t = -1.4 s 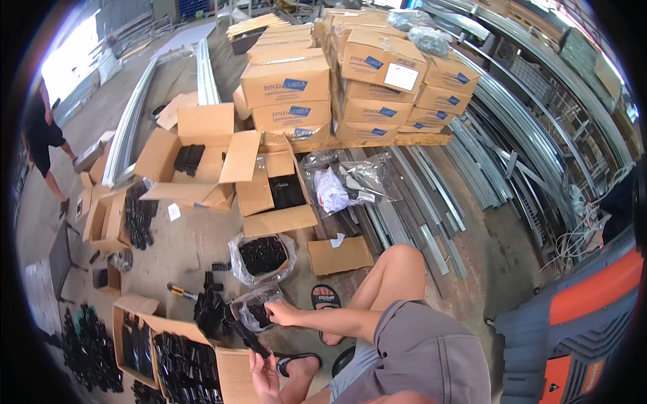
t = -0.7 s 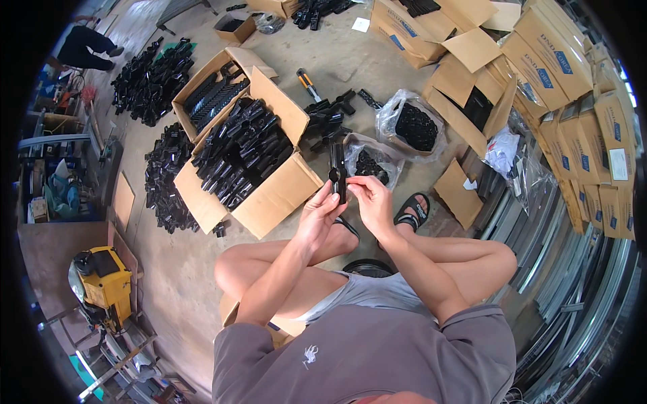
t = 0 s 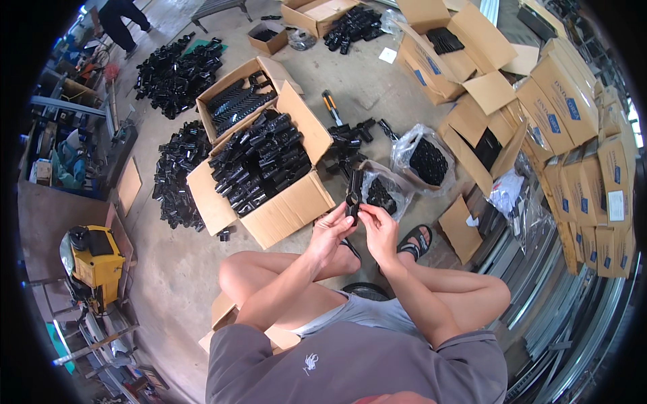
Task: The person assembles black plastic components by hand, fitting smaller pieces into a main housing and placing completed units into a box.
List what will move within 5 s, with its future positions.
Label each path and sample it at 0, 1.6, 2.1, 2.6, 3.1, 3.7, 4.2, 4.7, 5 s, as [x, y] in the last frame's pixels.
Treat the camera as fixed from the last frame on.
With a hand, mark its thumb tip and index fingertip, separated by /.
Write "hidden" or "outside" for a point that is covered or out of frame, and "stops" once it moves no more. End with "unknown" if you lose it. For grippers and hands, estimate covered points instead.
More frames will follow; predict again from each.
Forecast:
black tubular joint assembly: [354, 194] [360, 194] [357, 194] [339, 178] [267, 144] [279, 132] hidden hidden hidden
left hand: [348, 218]/[348, 203] [355, 219]/[352, 201] [348, 217]/[349, 202] [327, 204]/[334, 188] [259, 154]/[254, 139] [346, 242]/[336, 235] [348, 252]/[355, 225] [354, 268]/[365, 232] [348, 263]/[358, 233]
right hand: [362, 212]/[363, 207] [368, 208]/[368, 209] [375, 202]/[367, 220] [386, 224]/[380, 237] [368, 238]/[366, 244] [382, 160]/[385, 165] [389, 125]/[393, 124] [495, 144]/[497, 152] [485, 128]/[493, 137]

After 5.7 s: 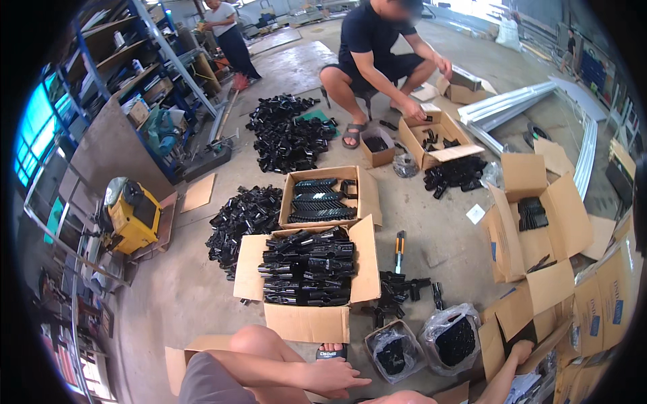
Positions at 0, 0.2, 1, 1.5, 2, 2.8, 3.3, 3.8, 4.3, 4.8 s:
black angled joint half-shell: hidden [528, 336] [400, 346] [433, 330] [437, 342] [436, 346] [427, 350] [426, 346] [420, 348] [421, 349]
black angled joint half-shell: hidden [530, 339] [437, 401] [475, 355] [467, 363] [458, 373] [447, 373] [445, 375] [439, 374] [438, 372]
left hand: [344, 391]/[369, 379] [350, 395]/[380, 378] [406, 371]/[423, 352] [439, 361]/[444, 342] [441, 370]/[442, 361] [435, 377]/[439, 364] [422, 384]/[440, 364] [415, 378]/[426, 361] [410, 381]/[422, 367] [415, 383]/[424, 367]
right hand: [527, 340]/[527, 344] [523, 336]/[523, 337] [455, 394]/[453, 381] [477, 368]/[497, 337] [474, 369]/[478, 356] [468, 374]/[462, 368] [458, 374]/[451, 368] [452, 376]/[446, 369] [450, 376]/[444, 371] [447, 373]/[442, 368]

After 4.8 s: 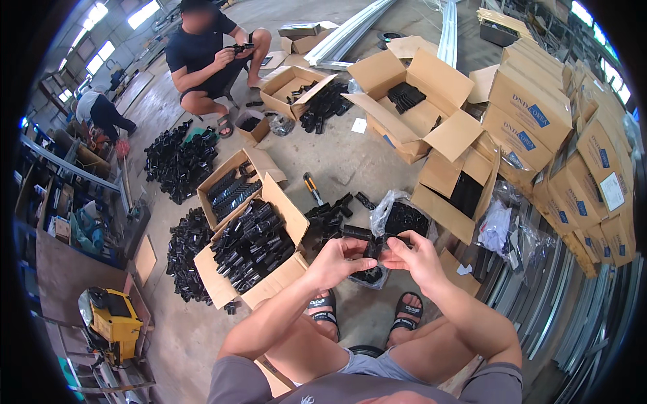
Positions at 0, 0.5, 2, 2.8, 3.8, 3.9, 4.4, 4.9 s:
black angled joint half-shell: [359, 235] [337, 232] [318, 228] [310, 227] [270, 210] [271, 208] [286, 207] [283, 206]
black angled joint half-shell: [387, 243] [361, 246] [333, 230] [332, 238] [299, 200] [300, 199] [314, 199] [315, 196]
left hand: [376, 263]/[377, 249] [339, 258]/[335, 241] [321, 246]/[314, 227] [321, 249]/[314, 229] [283, 225]/[281, 216] [285, 224]/[283, 214] [300, 222]/[295, 213] [296, 222]/[292, 212]
right hand: [392, 238]/[391, 240] [411, 213]/[411, 218] [333, 235]/[334, 231] [329, 239]/[329, 235] [375, 269]/[374, 264] [375, 271]/[375, 265] [376, 268]/[377, 265] [348, 224]/[349, 215]

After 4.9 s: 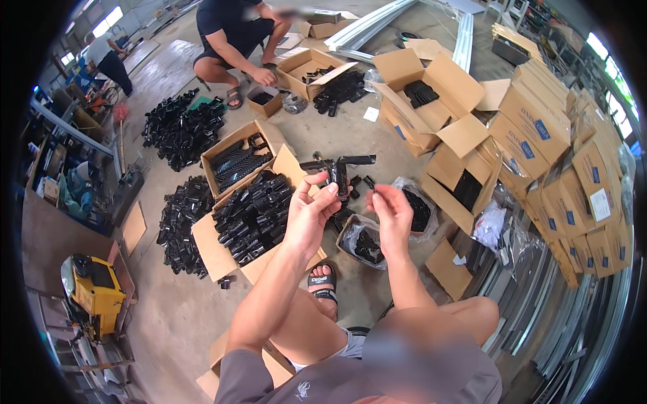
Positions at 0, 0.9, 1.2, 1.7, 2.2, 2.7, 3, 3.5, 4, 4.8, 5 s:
black angled joint half-shell: [320, 169] [331, 169] [331, 167] [333, 165] [335, 167] [331, 166] [332, 167] [335, 169] [336, 170] [322, 196] [328, 223]
black angled joint half-shell: [354, 163] [370, 170] [371, 172] [373, 170] [374, 171] [369, 169] [371, 170] [372, 173] [374, 176] [344, 210] [342, 226]
left hand: [333, 185]/[328, 176] [349, 194]/[338, 178] [349, 194]/[338, 178] [351, 192]/[341, 175] [352, 193]/[342, 178] [350, 192]/[339, 175] [352, 192]/[340, 176] [352, 195]/[341, 178] [353, 196]/[343, 181] [325, 222]/[313, 203] [327, 233]/[318, 212]
right hand: [375, 196]/[376, 189] [362, 181]/[363, 173] [361, 180]/[362, 172] [364, 182]/[364, 173] [368, 179]/[365, 174] [368, 178]/[365, 171] [365, 181]/[363, 175] [365, 184]/[365, 176] [369, 183]/[366, 178] [382, 193]/[384, 189] [380, 193]/[383, 191]

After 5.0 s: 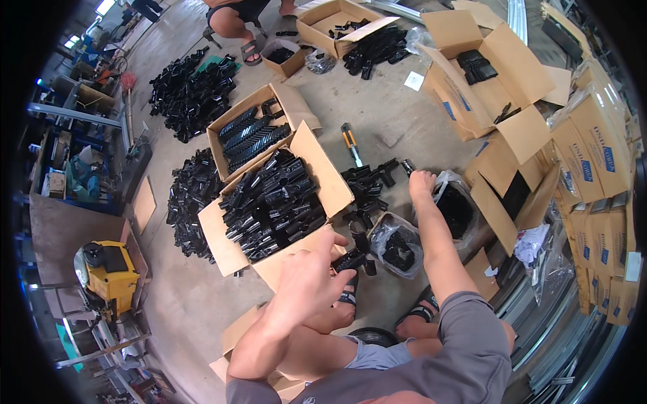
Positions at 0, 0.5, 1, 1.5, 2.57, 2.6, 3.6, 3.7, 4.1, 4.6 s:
black angled joint half-shell: [350, 258] [357, 213] [446, 246] [461, 247] [440, 257] [439, 257] [440, 263] [440, 264] [434, 266] [399, 244]
black angled joint half-shell: [368, 263] [386, 241] [461, 280] [460, 282] [491, 246] [491, 245] [491, 246] [490, 246] [485, 247] hidden
black glossy joint cover piece: [407, 167] [404, 168] [494, 227] [482, 237] [472, 248] [471, 248] [475, 261] [476, 262] [469, 264] [429, 244]
left hand: [348, 270]/[338, 242] [351, 243]/[342, 212] [426, 277]/[435, 243] [443, 282]/[451, 238] [471, 262]/[467, 238] [471, 262]/[469, 238] [469, 280]/[465, 253] [469, 283]/[465, 257] [464, 283]/[456, 260] [435, 254]/[423, 231]
right hand: [414, 179]/[416, 176] [415, 175]/[409, 173] [485, 250]/[478, 243] [477, 262]/[470, 251] [475, 262]/[470, 240] [475, 262]/[473, 239] [482, 267]/[478, 241] [481, 267]/[478, 241] [476, 268]/[473, 243] [482, 221]/[471, 218]

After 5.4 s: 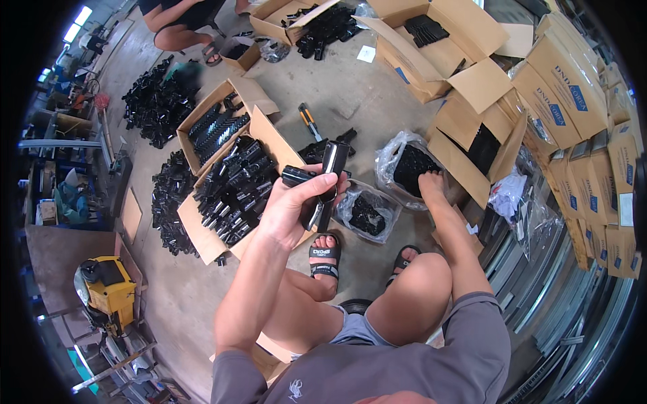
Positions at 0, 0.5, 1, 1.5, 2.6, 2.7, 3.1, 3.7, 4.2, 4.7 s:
black angled joint half-shell: [301, 180] [307, 179] [338, 170] [372, 176] [373, 205] [375, 205] [390, 209] [394, 233] [396, 258] [393, 256]
black glossy joint cover piece: [331, 174] [333, 176] [363, 170] [391, 184] [416, 189] [418, 189] [420, 194] [410, 214] [391, 224] [387, 223]
left hand: [331, 176]/[334, 170] [338, 179]/[336, 167] [363, 180]/[358, 165] [396, 189]/[391, 175] [417, 217]/[405, 187] [418, 218]/[408, 189] [407, 212]/[399, 181] [394, 247]/[404, 202] [372, 222]/[392, 220] [369, 228]/[377, 209]
right hand: [424, 181]/[426, 181] [428, 179]/[429, 176] [458, 189]/[456, 172] [477, 169]/[477, 160] [427, 204]/[425, 191] [429, 205]/[426, 192] [428, 200]/[414, 203] [417, 200]/[405, 210] [398, 223]/[397, 216] [406, 211]/[398, 194]

